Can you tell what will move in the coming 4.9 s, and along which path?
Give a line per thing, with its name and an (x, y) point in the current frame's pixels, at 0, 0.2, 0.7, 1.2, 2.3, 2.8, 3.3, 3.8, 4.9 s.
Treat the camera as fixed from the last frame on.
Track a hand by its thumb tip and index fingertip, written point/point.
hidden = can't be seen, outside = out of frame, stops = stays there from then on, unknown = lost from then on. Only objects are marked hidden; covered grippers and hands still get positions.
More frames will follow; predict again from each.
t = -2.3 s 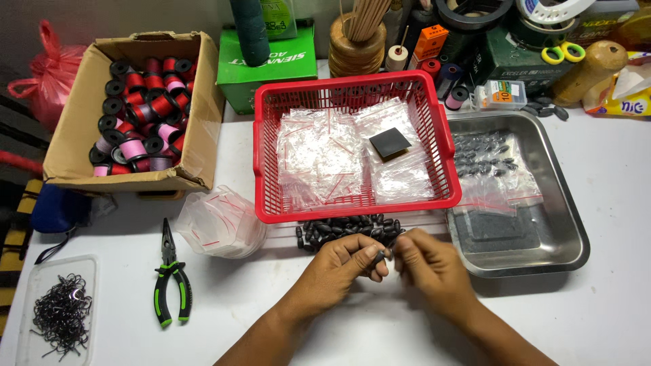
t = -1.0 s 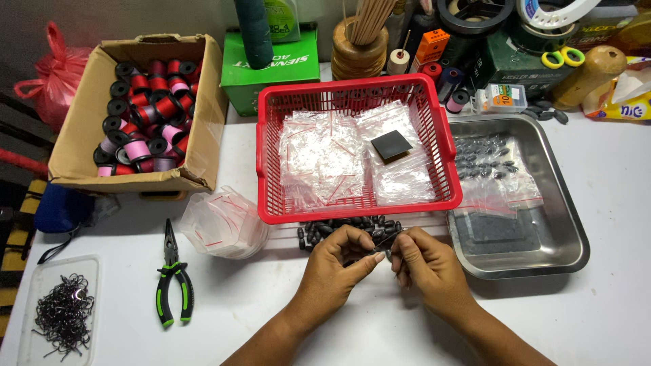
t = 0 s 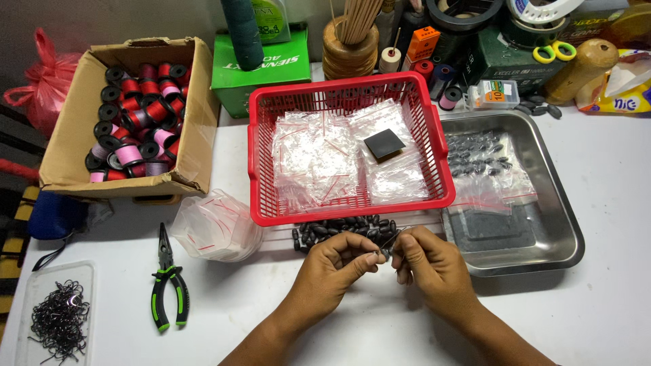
left hand: (377, 258)/(376, 251) (369, 248)/(377, 254) (375, 258)/(371, 249) (378, 263)/(372, 254) (375, 261)/(366, 248) (375, 263)/(360, 247) (369, 253)/(370, 254) (373, 262)/(365, 252) (372, 258)/(365, 248)
right hand: (404, 239)/(397, 257) (380, 256)/(378, 278) (402, 243)/(391, 256) (403, 244)/(395, 259) (394, 249)/(386, 266) (393, 249)/(386, 266) (391, 251)/(385, 271) (380, 262)/(382, 285) (485, 195)/(467, 212)

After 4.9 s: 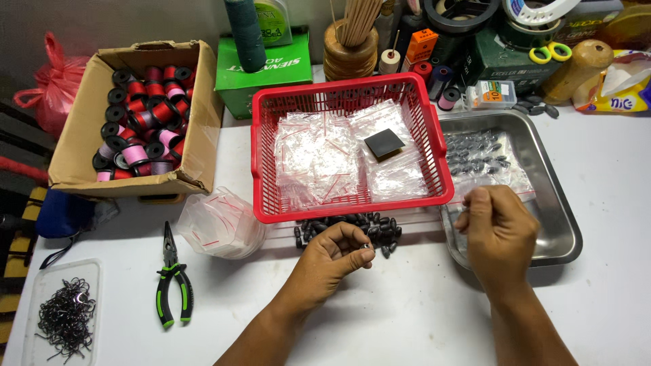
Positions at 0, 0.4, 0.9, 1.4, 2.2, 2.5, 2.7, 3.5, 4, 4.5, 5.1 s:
black square sanding pad: (384, 143) (384, 143) (384, 143) (384, 143) (384, 143) (384, 143) (384, 143) (384, 143) (373, 145) (389, 111) (390, 208)
small dark oval fishing sinker: (366, 247) (364, 247) (363, 244) (361, 239) (353, 235) (353, 239) (356, 241) (350, 234) (343, 229) (339, 228) (347, 228)
left hand: (372, 253)/(364, 244) (369, 254)/(362, 244) (369, 252)/(362, 242) (359, 239)/(361, 235) (351, 234)/(355, 232) (350, 238)/(344, 236) (359, 248)/(348, 228) (359, 239)/(352, 234) (354, 234)/(347, 223) (349, 234)/(344, 228) (352, 236)/(342, 222)
right hand: (480, 190)/(463, 208) (435, 190)/(437, 212) (427, 209)/(442, 235) (424, 225)/(435, 229) (366, 269)/(380, 274) (365, 266)/(381, 274) (361, 270)/(376, 277) (393, 212)/(392, 217) (364, 155)/(379, 144) (408, 121)/(407, 120) (405, 211)/(401, 203)

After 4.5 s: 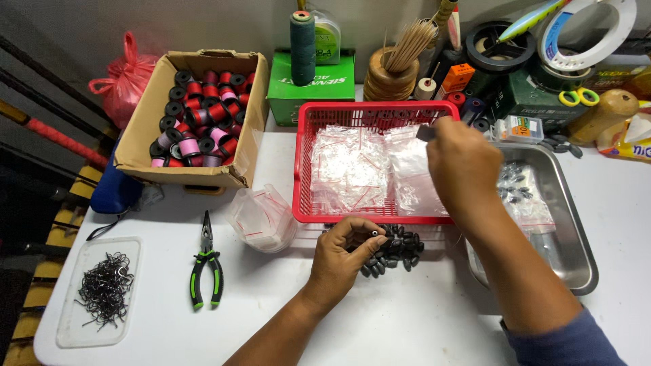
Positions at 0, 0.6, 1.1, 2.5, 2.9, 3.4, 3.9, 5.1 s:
black square sanding pad: (429, 133) (422, 222) (392, 236) (395, 234) (392, 237) (390, 241) (396, 238) (395, 253)
small dark oval fishing sinker: (374, 234) (381, 235) (384, 240) (389, 239) (386, 239) (384, 241) (392, 248) (386, 247)
left hand: (384, 240)/(379, 234) (385, 242)/(377, 228) (388, 248)/(379, 239) (388, 245)/(386, 241) (386, 246)/(381, 240) (384, 246)/(381, 242) (394, 257)/(390, 249) (384, 253)/(378, 245)
right hand: (445, 145)/(444, 144) (437, 226)/(434, 218) (404, 257)/(401, 228) (402, 250)/(398, 223) (403, 253)/(394, 224) (403, 261)/(393, 235) (409, 254)/(397, 226) (413, 271)/(399, 248)

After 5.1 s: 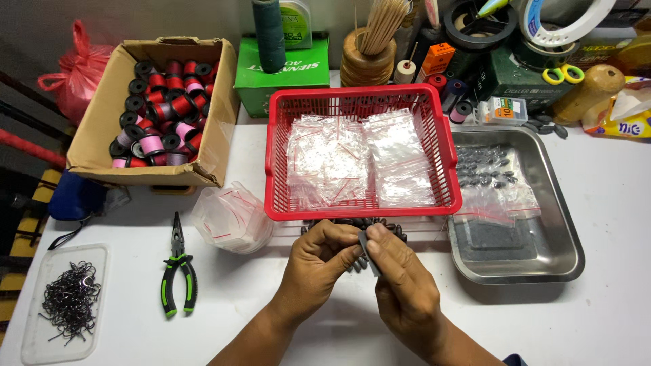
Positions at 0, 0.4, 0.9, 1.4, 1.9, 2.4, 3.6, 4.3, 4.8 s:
black square sanding pad: (368, 252) (367, 246) (378, 233) (382, 235) (376, 234) (379, 235) (366, 241) (437, 212) (422, 213)
small dark oval fishing sinker: (361, 245) (361, 245) (365, 242) (352, 231) (352, 231) (354, 235) (361, 240) (347, 238) (360, 238)
left hand: (359, 251)/(352, 243) (362, 250)/(356, 244) (361, 249)/(365, 225) (355, 240)/(357, 223) (355, 241)/(361, 217) (353, 237)/(356, 231) (361, 245)/(359, 236) (353, 243)/(348, 236) (362, 245)/(373, 220)
right hand: (389, 270)/(372, 247) (387, 266)/(371, 241) (397, 251)/(383, 225) (399, 252)/(385, 225) (395, 252)/(380, 225) (399, 252)/(383, 226) (384, 261)/(370, 237) (443, 232)/(447, 218) (438, 226)/(433, 213)

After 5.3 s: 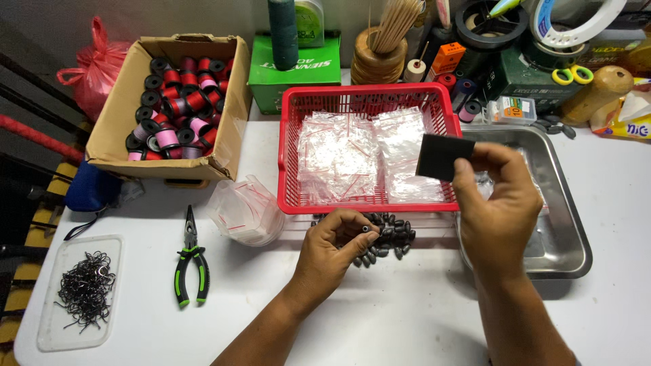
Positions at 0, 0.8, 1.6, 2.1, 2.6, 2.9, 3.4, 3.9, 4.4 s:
black square sanding pad: (445, 158) (420, 142) stops
small dark oval fishing sinker: (365, 230) (363, 220) (363, 220) (375, 233) (369, 228) (372, 234) (386, 247) (379, 239) (377, 242)
small clear zip bag: hidden hidden hidden hidden hidden hidden (443, 104) (523, 94) (443, 166)
left hand: (375, 236)/(368, 228) (371, 227)/(366, 220) (371, 227)/(365, 220) (384, 241)/(378, 233) (383, 239)/(377, 227) (380, 240)/(377, 230) (391, 255)/(387, 243) (385, 246)/(380, 235) (380, 247)/(378, 234)
right hand: (462, 161)/(473, 150) (644, 80)/(619, 55) unknown

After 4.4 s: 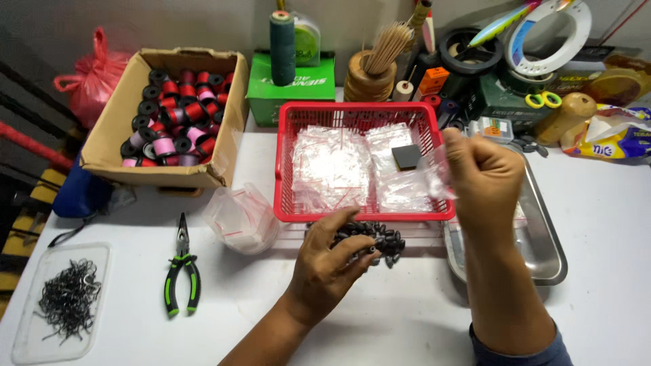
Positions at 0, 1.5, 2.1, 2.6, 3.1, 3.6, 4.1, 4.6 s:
small dark oval fishing sinker: (371, 250) (360, 238) (340, 224) (344, 225) (343, 225) (342, 225) (342, 225) (373, 241)
small clear zip bag: (432, 178) (386, 223) (407, 206) (408, 207) (404, 226) (417, 209) (433, 191) (434, 195)
left hand: (374, 255)/(372, 242) (368, 242)/(360, 231) (349, 228)/(342, 220) (351, 228)/(344, 220) (349, 227)/(342, 220) (348, 228)/(343, 219) (347, 227)/(343, 217) (377, 248)/(381, 231)
right hand: (446, 135)/(461, 186) (403, 229)/(407, 203) (439, 210)/(408, 218) (433, 209)/(411, 213) (432, 222)/(401, 227) (437, 219)/(417, 207) (443, 217)/(422, 200) (465, 227)/(427, 193)

